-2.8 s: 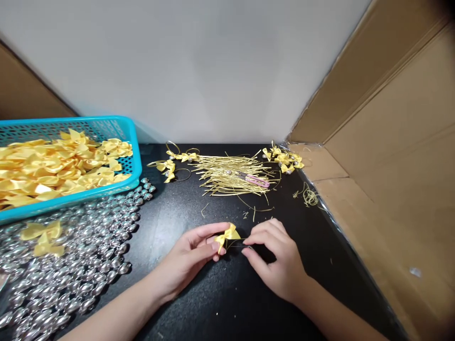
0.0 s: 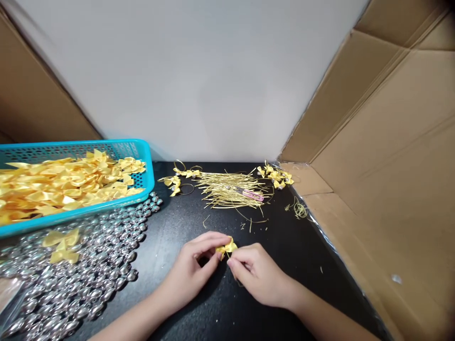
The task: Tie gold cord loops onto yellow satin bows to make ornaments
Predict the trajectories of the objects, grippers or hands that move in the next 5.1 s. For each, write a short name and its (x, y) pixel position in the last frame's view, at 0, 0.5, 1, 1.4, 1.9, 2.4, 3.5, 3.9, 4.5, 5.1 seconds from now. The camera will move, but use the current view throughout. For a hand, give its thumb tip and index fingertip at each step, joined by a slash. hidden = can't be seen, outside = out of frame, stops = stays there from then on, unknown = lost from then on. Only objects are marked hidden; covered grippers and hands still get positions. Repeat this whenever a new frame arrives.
yellow satin bow: (227, 248) (231, 251) (232, 252) (223, 246) (232, 265) (232, 259) (230, 259) (231, 258) (219, 248) (211, 251)
long gold cord: (229, 259) (237, 279) (229, 262) (224, 268) (250, 290) (244, 288) (242, 285) (242, 284) (262, 297) (261, 291)
left hand: (223, 253)/(235, 246) (230, 257)/(237, 246) (227, 257)/(236, 253) (216, 250)/(224, 235) (217, 267)/(228, 280) (224, 268)/(230, 265) (233, 257)/(230, 263) (234, 258)/(228, 267) (222, 245)/(217, 251) (214, 246)/(224, 242)
right hand: (231, 261)/(248, 280) (233, 258)/(238, 278) (229, 270)/(248, 280) (226, 282)/(236, 304) (232, 261)/(233, 261) (233, 257)/(231, 259) (236, 256)/(235, 259) (237, 258)/(236, 260) (256, 214)/(253, 212) (251, 196)/(249, 194)

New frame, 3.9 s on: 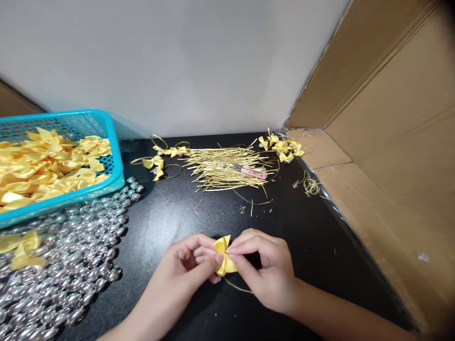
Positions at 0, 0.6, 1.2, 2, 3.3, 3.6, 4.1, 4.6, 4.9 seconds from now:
yellow satin bow: (225, 256) (212, 240) (200, 248) (196, 247) (203, 252) stops
long gold cord: (239, 288) (265, 297) (263, 296) (262, 288) hidden (211, 250) (248, 283) stops
pink thread snips: (250, 171) (250, 171) (247, 169) (281, 151) (233, 241) (236, 241) (243, 240) (244, 233) (233, 240)
left hand: (229, 255)/(222, 264) (215, 237)/(210, 243) (202, 243)/(216, 236) (206, 247)/(201, 258) (208, 251)/(217, 245) (210, 250)/(217, 246) (212, 254)/(211, 263) (211, 238)/(215, 244) (209, 238)/(215, 243)
right hand: (232, 254)/(230, 261) (257, 197)/(253, 194) (251, 173)/(249, 172) (277, 156)/(281, 154) (208, 257)/(218, 256) (211, 259)/(220, 257) (215, 250)/(223, 253) (250, 217)/(227, 238) (237, 227)/(223, 260)

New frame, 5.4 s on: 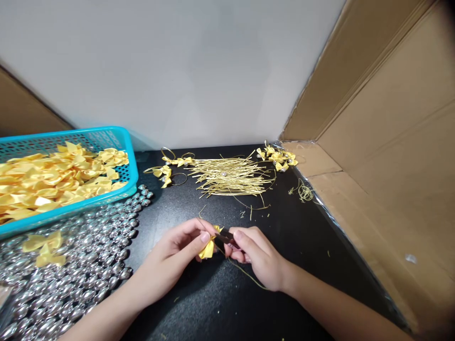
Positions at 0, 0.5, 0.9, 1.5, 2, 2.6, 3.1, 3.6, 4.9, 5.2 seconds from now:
yellow satin bow: (208, 246) (207, 243) (206, 239) (208, 238) (211, 242) (210, 239) (212, 240) (213, 243) (220, 248) (217, 243)
long gold cord: (246, 274) (216, 246) (219, 246) (229, 244) (237, 239) (270, 276) (272, 277) (273, 277) (265, 277) (261, 276)
pink thread snips: (229, 239) (234, 248) (245, 252) (254, 246) (260, 235) (226, 244) (225, 242) (223, 245) (246, 200) (252, 223)
left hand: (214, 233)/(216, 243) (210, 231)/(214, 241) (210, 229)/(211, 239) (210, 233)/(209, 240) (210, 241)/(205, 248) (210, 238)/(204, 246) (211, 239)/(206, 248) (212, 241)/(207, 248) (221, 248)/(217, 249) (216, 243)/(218, 234)
right hand: (234, 229)/(231, 260) (218, 254)/(221, 260) (227, 258)/(230, 265) (242, 251)/(248, 259) (249, 241)/(254, 247) (233, 242)/(239, 247) (229, 243)/(233, 246) (226, 241)/(232, 250) (248, 207)/(241, 203) (228, 240)/(233, 231)

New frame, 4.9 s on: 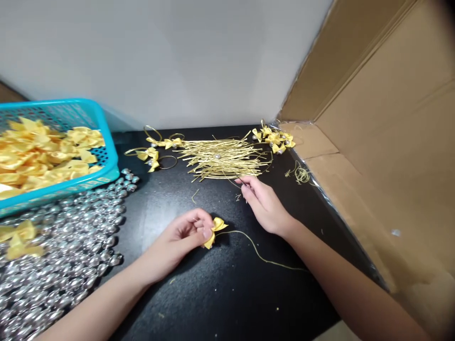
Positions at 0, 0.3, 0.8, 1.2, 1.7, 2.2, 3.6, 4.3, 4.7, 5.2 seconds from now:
long gold cord: (260, 257) (256, 256) (258, 259) (258, 261) (255, 256) (254, 255) (254, 254) (255, 254) (253, 252) (251, 251)
pink thread snips: (240, 183) (247, 206) (220, 233) (235, 217) (243, 215) (245, 211) (254, 198) (255, 198) (252, 202) (252, 206)
left hand: (215, 231)/(211, 232) (209, 226)/(212, 217) (216, 236)/(213, 219) (215, 231)/(214, 222) (213, 230)/(214, 218) stops
right hand: (243, 190)/(235, 186) (222, 223)/(228, 214) (212, 240)/(203, 231) (212, 226)/(216, 229) (215, 221)/(218, 218) (217, 221)/(220, 219) (226, 209)/(228, 204) (227, 208)/(229, 204) (224, 214)/(226, 209) (226, 218)/(228, 217)

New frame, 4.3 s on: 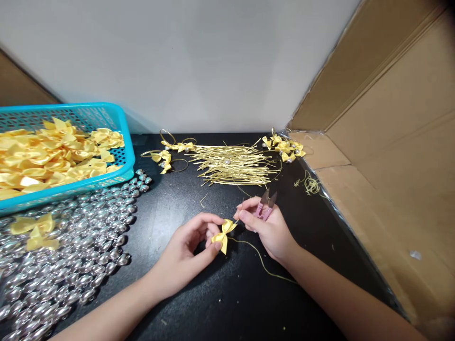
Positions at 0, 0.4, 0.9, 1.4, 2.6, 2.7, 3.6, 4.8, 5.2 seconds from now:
yellow satin bow: (224, 234) (220, 231) (218, 233) (220, 234) (220, 233) (220, 233) (223, 225) (223, 225) (222, 232)
long gold cord: (264, 265) (262, 263) (260, 262) (248, 253) (249, 253) (249, 253) (229, 229) hidden (305, 241)
pink thread snips: (265, 207) (263, 210) (264, 214) (291, 193) (291, 193) (291, 193) (247, 234) hidden hidden
left hand: (220, 240)/(224, 227) (217, 235)/(224, 227) (217, 234)/(226, 226) (221, 234)/(230, 228) (221, 234)/(228, 228) (220, 234)/(228, 227) (219, 234)/(220, 231) (215, 231)/(214, 236) (211, 234)/(216, 240)
right hand: (236, 215)/(239, 210) (233, 221)/(236, 216) (237, 225)/(238, 224) (265, 199)/(268, 198) (266, 198)/(271, 197) (267, 198)/(270, 197) (232, 241)/(236, 242) unknown

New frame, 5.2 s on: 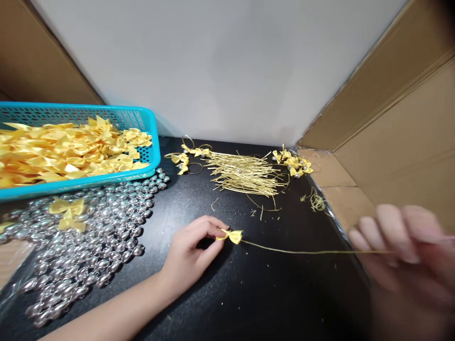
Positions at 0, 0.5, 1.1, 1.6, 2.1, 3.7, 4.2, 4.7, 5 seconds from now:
yellow satin bow: (231, 236) (236, 246) (233, 240) (229, 235) (229, 235) (231, 238) (232, 237) (226, 227) (248, 250)
long gold cord: (313, 252) (253, 246) (262, 248) (268, 249) (269, 251) (254, 219) (248, 249) (245, 269) (266, 290)
pink thread snips: hidden (280, 242) (271, 247) (270, 221) (264, 175) stops
left hand: (221, 236)/(225, 242) (225, 244)/(232, 251) (231, 248)/(231, 237) (231, 242)/(225, 232) (231, 240)/(228, 229) (234, 247)/(236, 231) (233, 243)/(238, 229) (222, 236)/(235, 223) (225, 256)/(257, 257)
right hand: (398, 237)/(388, 250) (254, 245)/(256, 252) (252, 244)/(252, 249) (273, 219)/(262, 216) (266, 185)/(263, 179) (274, 203)/(280, 216) unknown

